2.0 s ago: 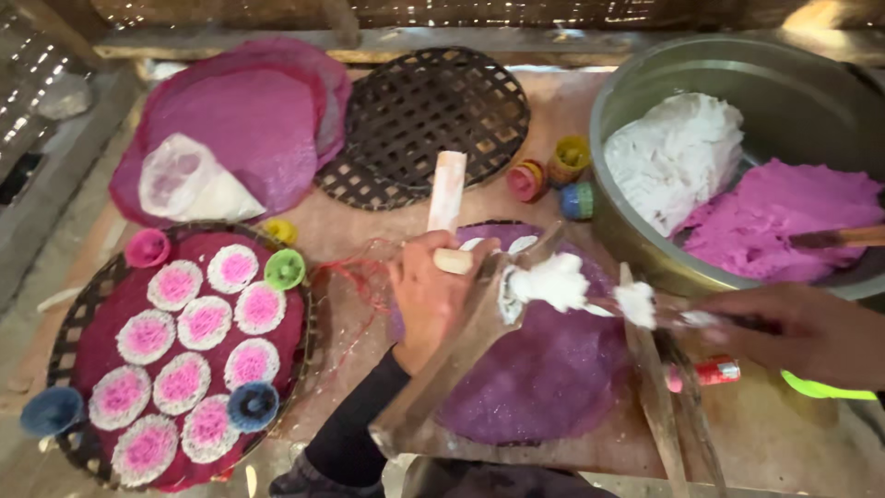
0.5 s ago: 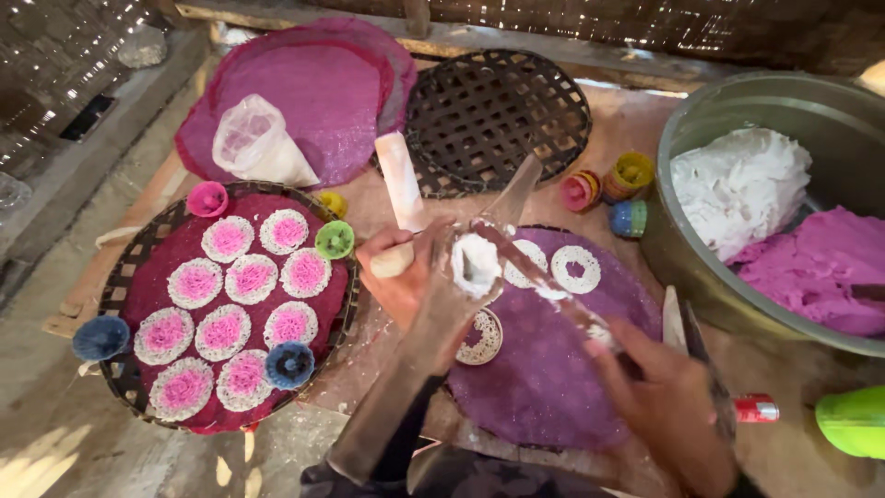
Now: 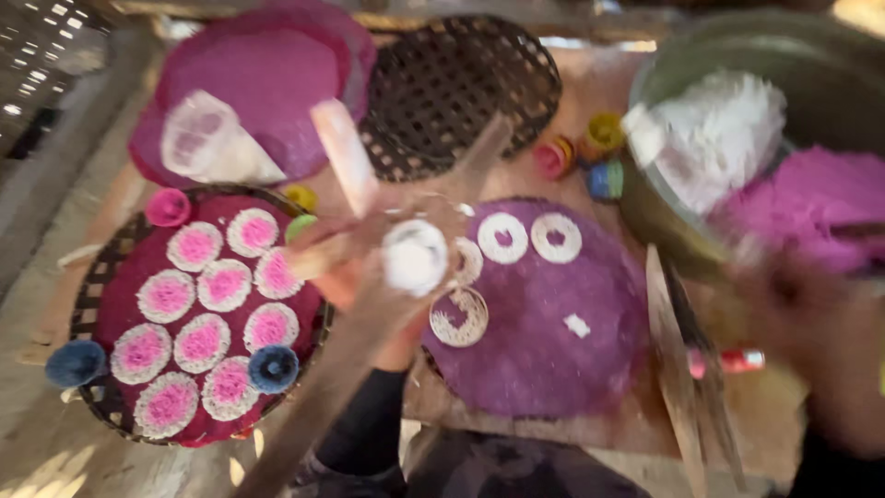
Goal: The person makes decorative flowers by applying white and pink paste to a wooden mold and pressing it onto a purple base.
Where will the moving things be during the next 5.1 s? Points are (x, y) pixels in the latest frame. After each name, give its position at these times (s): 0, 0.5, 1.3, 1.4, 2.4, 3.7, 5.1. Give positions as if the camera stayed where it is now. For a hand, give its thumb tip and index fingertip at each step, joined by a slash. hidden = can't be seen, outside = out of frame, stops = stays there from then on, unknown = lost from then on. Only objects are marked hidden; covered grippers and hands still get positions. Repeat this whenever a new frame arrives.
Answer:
press cylinder with dark wooden handles: (411, 263) (307, 299) (396, 255) (371, 242) (515, 305) (440, 293) (418, 308)
plunger with pale wooden handles: (357, 194) (416, 200) (555, 331) (630, 299) (576, 281) (489, 281) (445, 268)
long dough knife: (705, 214) (758, 191) stops
thin white ring mold: (458, 317) (458, 317) (458, 317) (458, 317) (458, 317) (458, 317) (490, 329)
left hand: (405, 217)/(360, 208) (296, 268)/(298, 239) (489, 304)/(466, 261) (495, 308)/(472, 266) (545, 339)/(524, 287) (340, 236)/(369, 246) (464, 303)/(442, 266)
right hand: (724, 265)/(729, 284) (595, 337)/(587, 313) (611, 283)/(518, 326) (715, 291)/(601, 264) (620, 335)/(591, 348) (535, 293)/(559, 317) (477, 346)/(490, 310)

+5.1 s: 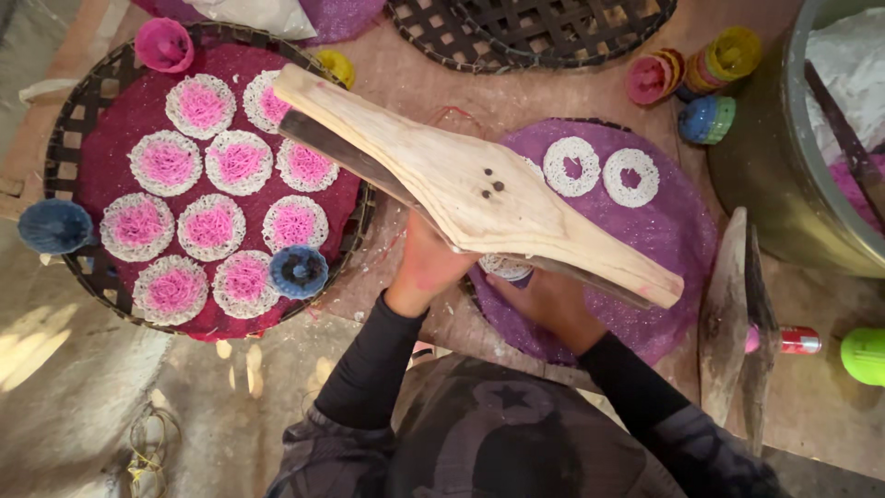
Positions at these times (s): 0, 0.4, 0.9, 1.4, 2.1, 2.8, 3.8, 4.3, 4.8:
press cylinder with dark wooden handles: (442, 232) (455, 230) (506, 219) (593, 216) (557, 213) (517, 188) (453, 133) (427, 204) (424, 205)
plunger with pale wooden handles: (481, 191) (484, 178) (567, 182) (657, 201) (609, 208) (587, 197) (544, 152) (466, 172) (501, 192)
thin white ring mold: (507, 263) (523, 253) (542, 240) (563, 226) (563, 226) (563, 226) (563, 226) (571, 250) (535, 296)
left hand: (497, 235)/(477, 188) (501, 231)/(483, 188) (568, 228)/(554, 174) (441, 81)/(554, 52) (467, 111)/(495, 138) (449, 112)/(464, 140) (569, 192)/(560, 146) (500, 204)/(476, 162) (515, 217)/(494, 175)
right hand: (491, 279)/(510, 243) (532, 254)/(561, 204) (646, 230)/(651, 180) (701, 242)/(670, 261) (645, 235)/(656, 263) (623, 227)/(658, 240) (632, 214)/(609, 198) (557, 276)/(593, 209) (647, 288)/(659, 243)

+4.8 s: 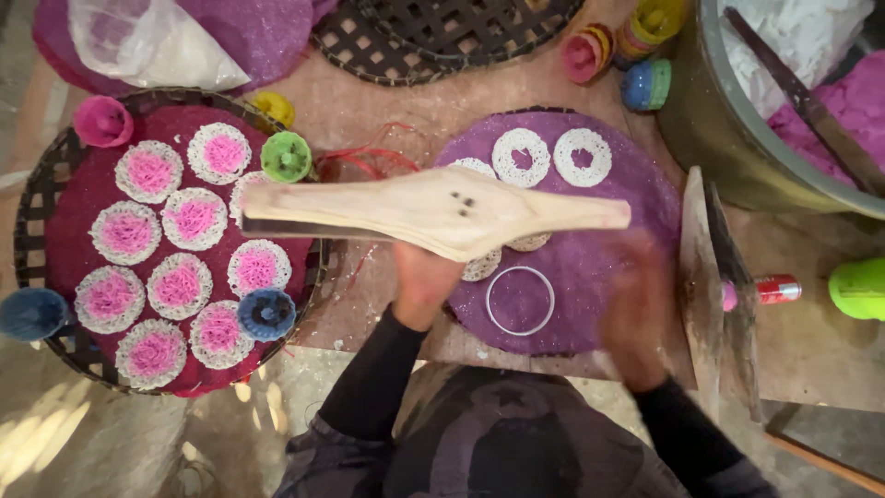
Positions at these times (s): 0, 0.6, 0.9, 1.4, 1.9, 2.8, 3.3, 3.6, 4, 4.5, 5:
press cylinder with dark wooden handles: (380, 235) (579, 278) (555, 257) (530, 266) (552, 270) (494, 282) (459, 298) (463, 300) (502, 228) (592, 199) (517, 156)
plunger with pale wooden handles: (454, 208) (632, 234) (672, 262) (681, 296) (870, 193) (468, 133) (422, 161) (430, 162) (477, 112) (518, 94) (429, 72)
long dough knife: (809, 108) (809, 108) (809, 108) (809, 108) (809, 108) (858, 16) outside (813, 7) (795, 105) (784, 210) (740, 252)
left hand: (472, 230)/(444, 192) (564, 234)/(565, 209) (535, 308)/(528, 269) (508, 310)/(511, 283) (580, 315)/(587, 254) (439, 255)/(407, 190) (412, 265)/(376, 215) (388, 220)/(376, 178) (458, 186)/(445, 146) (615, 152)/(572, 119) (538, 126)/(509, 104)
right hand: (606, 279)/(614, 230) (628, 113)/(630, 86) (638, 240)/(674, 191) (693, 321)/(715, 352) (854, 149)/(858, 130) (851, 37)/(869, 25) outside (810, 9)/(812, 18) (791, 106)/(800, 109) (825, 261)/(829, 227) (757, 276)/(777, 258)

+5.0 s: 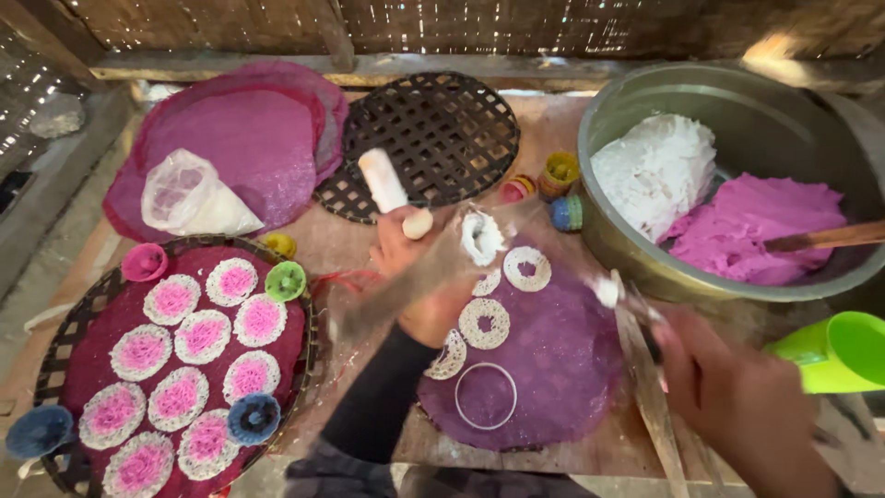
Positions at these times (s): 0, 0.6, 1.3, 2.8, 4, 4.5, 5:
press cylinder with dark wooden handles: (463, 252) (363, 229) (435, 302) (586, 287) (419, 350) (391, 362) (416, 363)
plunger with pale wooden handles: (397, 201) (487, 226) (626, 291) (633, 296) (449, 314) (423, 335) (448, 334)
long dough knife: (643, 313) (710, 208) (619, 199) stops
left hand: (476, 231)/(452, 217) (427, 257)/(401, 204) (471, 307)/(449, 280) (449, 410)/(413, 396) (250, 324)/(303, 294) (254, 342)/(292, 348) (290, 337)/(322, 344)
right hand: (655, 328)/(667, 313) (709, 216)/(724, 210) (653, 295)/(599, 274) (593, 368)/(580, 345) (511, 311)/(522, 340) (482, 333)/(504, 344) (495, 331)/(547, 344)

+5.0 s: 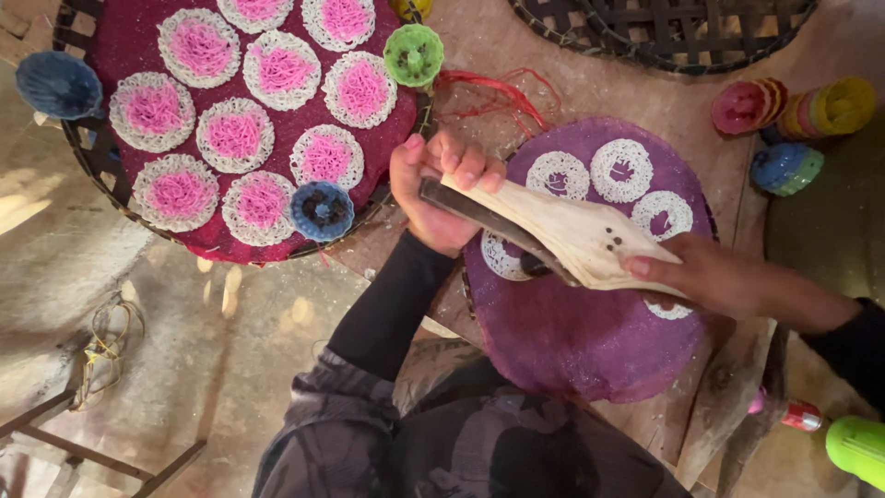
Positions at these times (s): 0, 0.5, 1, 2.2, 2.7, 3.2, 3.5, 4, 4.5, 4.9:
press cylinder with dark wooden handles: (528, 249) (478, 225) (546, 191) (513, 231) (593, 219) (801, 85) (786, 132) (759, 216) (626, 192) (665, 322)
plunger with pale wooden handles: (588, 242) (543, 228) (624, 208) (534, 180) (632, 257) (799, 148) (802, 191) (785, 262) (712, 262) (796, 316)
thin white ring mold: (513, 250) (513, 250) (513, 250) (579, 293) (563, 213) stops
round woven tray with purple mesh liner: (592, 260) (592, 260) (592, 260) (592, 260) (592, 260) (604, 257) (602, 247) (618, 236) stops
left hand: (410, 140)/(445, 172) (361, 129)/(400, 165) (446, 201)/(532, 123) (561, 229)/(548, 180) (596, 280)/(598, 214) (510, 325)/(473, 279) (501, 242)/(464, 205) (544, 191)/(504, 115) (765, 294)/(766, 263) (657, 282)/(679, 255)
right hand: (629, 262)/(661, 301) (583, 262)/(604, 269) (666, 251)/(669, 268) (553, 325)/(611, 260) (616, 343)/(611, 310) (733, 208)/(763, 185) (724, 245)/(767, 219) (709, 313)/(727, 286) (846, 267)/outside (815, 220)/(883, 171)

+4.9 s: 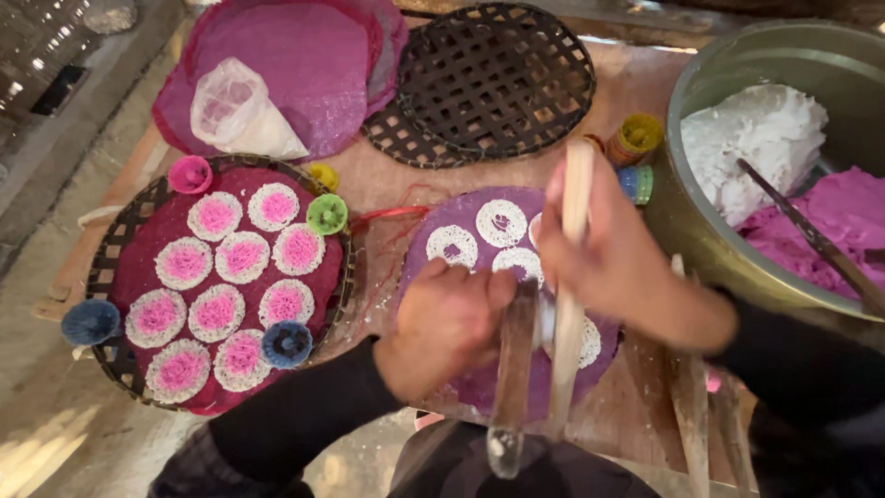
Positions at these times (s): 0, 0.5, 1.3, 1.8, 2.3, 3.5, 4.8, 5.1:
press cylinder with dark wooden handles: (517, 339) (477, 332) (529, 386) (428, 327) (448, 328) (541, 253) (347, 251) (375, 232)
plunger with pale wooden handles: (568, 297) (607, 345) (583, 241) (424, 205) (424, 218) (478, 173) (478, 200) (536, 291)
long dough knife: (813, 238) (813, 238) (813, 238) (858, 199) (808, 116) (660, 249) (785, 198) (801, 206)
left hand: (504, 312)/(497, 287) (464, 373)/(474, 345) (584, 337)/(573, 318) (403, 291)/(381, 248) (412, 315)/(382, 265) (551, 213)/(535, 205) (361, 242)/(389, 201) (414, 228)/(434, 185)
right hand: (541, 235)/(553, 195) (608, 414)/(644, 402) (709, 185)/(673, 187) (843, 207)/(848, 214) (779, 128)/(781, 130) (680, 280)/(668, 242) (752, 181)/(755, 184) (579, 276)/(571, 260)

